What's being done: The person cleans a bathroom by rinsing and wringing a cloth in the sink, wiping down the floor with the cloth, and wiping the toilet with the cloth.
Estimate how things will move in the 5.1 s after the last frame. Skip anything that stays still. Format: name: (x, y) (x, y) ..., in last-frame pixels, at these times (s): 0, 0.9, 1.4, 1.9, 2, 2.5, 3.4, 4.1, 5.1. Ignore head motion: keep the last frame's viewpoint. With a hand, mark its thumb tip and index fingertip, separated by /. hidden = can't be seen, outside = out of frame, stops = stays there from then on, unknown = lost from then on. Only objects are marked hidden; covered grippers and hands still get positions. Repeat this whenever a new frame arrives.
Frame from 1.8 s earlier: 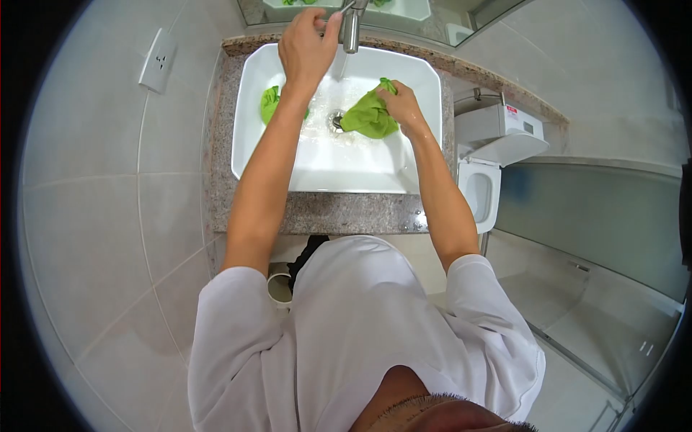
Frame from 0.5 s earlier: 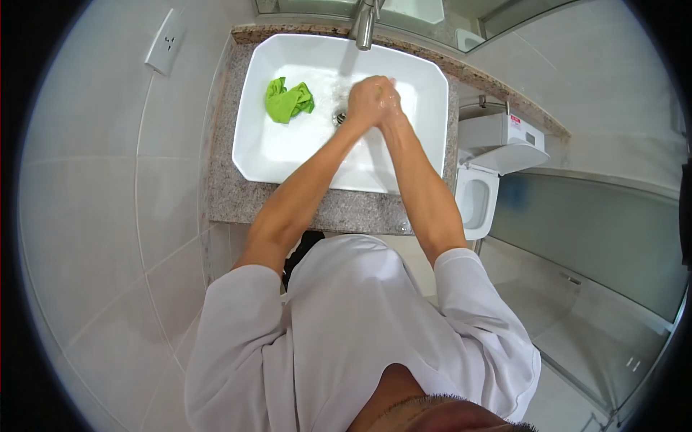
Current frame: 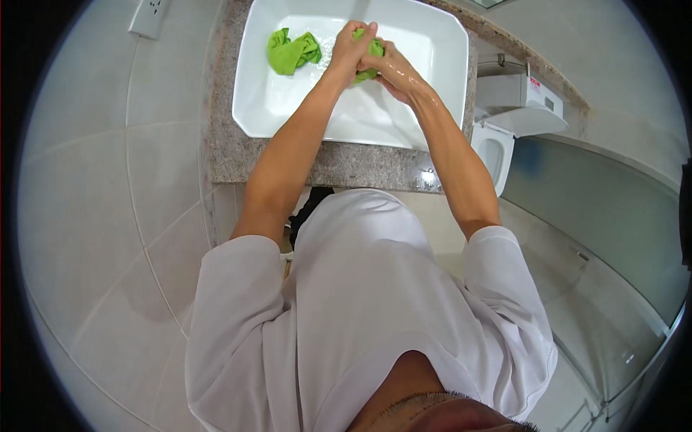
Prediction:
green cleaning cloth: (368, 56) (358, 47) (373, 36) (348, 34) (345, 24) (357, 27) (366, 41) (373, 30) (360, 33)
left hand: (375, 23)/(372, 28) (334, 12)/(342, 24) outside outside outside (345, 5)/(345, 1) (364, 11)/(366, 17) (370, 25)/(363, 6) outside
right hand: (362, 53)/(366, 43) (358, 59)/(367, 53) (366, 39)/(381, 35) (346, 16)/(351, 17) (341, 12)/(350, 13) (356, 4)/(355, 1) (384, 17)/(370, 24) (380, 9)/(356, 7) (377, 18)/(355, 15)

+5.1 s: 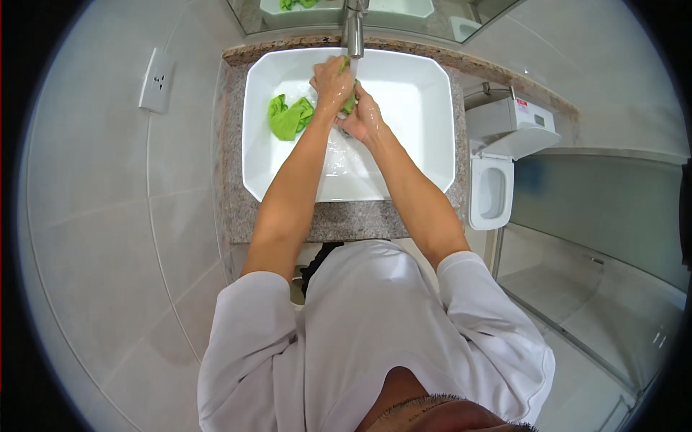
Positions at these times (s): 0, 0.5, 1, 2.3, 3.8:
green cleaning cloth: (348, 95) (347, 108) (345, 122) (356, 91) hidden
left hand: (350, 61)/(347, 61) (360, 74)/(357, 72) (391, 85)/(378, 82) (346, 88)/(346, 79) unknown
right hand: (361, 78)/(341, 77) (342, 75)/(332, 77) (366, 90)/(354, 92) (365, 67)/(347, 67) unknown

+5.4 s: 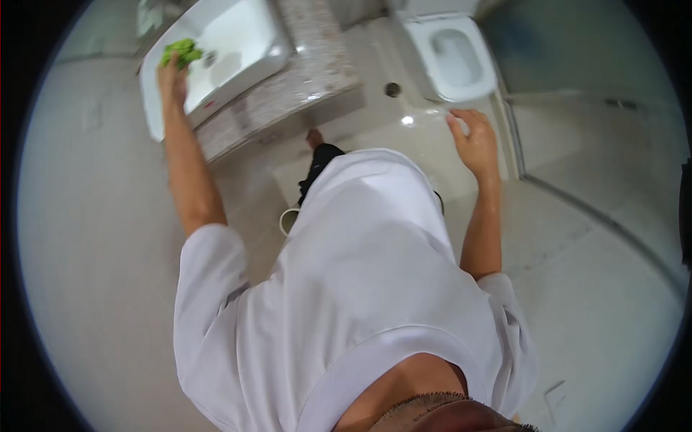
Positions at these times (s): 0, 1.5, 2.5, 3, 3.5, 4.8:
green cleaning cloth: (181, 53) (583, 21) outside outside outside outside
white toilet lid: (438, 6) outside (461, 49) (458, 53) stops
left hand: (178, 52)/(178, 50) outside (458, 78)/(438, 66) (451, 89)/(433, 80) (420, 82)/(404, 77) outside
right hand: (452, 115)/(456, 109) (611, 44)/(586, 22) outside outside outside outside

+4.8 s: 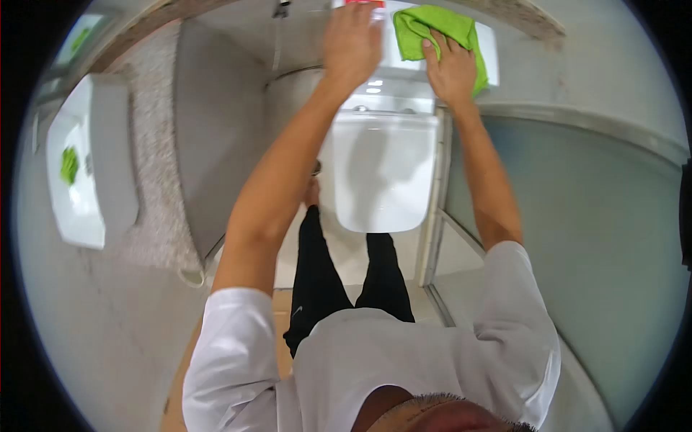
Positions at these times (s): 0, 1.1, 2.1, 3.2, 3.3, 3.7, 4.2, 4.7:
green cleaning cloth: (435, 36) (424, 100) (459, 57) (421, 103) (381, 100) (366, 116) (354, 134) (320, 55)
left hand: (377, 19)/(375, 3) (386, 30)/(389, 13) (385, 27)/(374, 11) (386, 30)/(382, 16) (385, 28)/(382, 14) (378, 27)/(375, 12) (331, 135)/(334, 128) (319, 59)/(330, 48)
right hand: (433, 41)/(442, 32) (439, 66)/(423, 65) (467, 69)/(452, 62) (423, 93)/(412, 89) (375, 91)/(364, 90) (378, 107)/(359, 118) (371, 153)/(369, 125) (375, 33)/(379, 12)

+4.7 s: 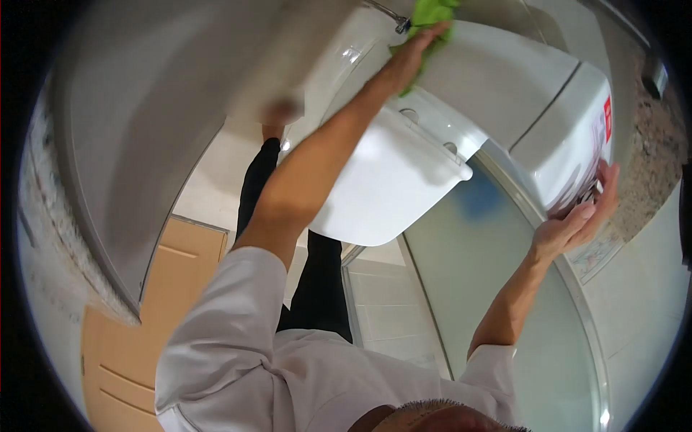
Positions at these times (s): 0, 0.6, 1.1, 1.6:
green cleaning cloth: (430, 22) (408, 19) (390, 58) (347, 98)
left hand: (429, 28)/(449, 24) (416, 31)/(421, 26) (399, 65)/(405, 50) (357, 103)/(355, 86)
right hand: (596, 203)/(612, 161) (588, 202)/(614, 170) (582, 197)/(610, 173) (578, 213)/(603, 214)

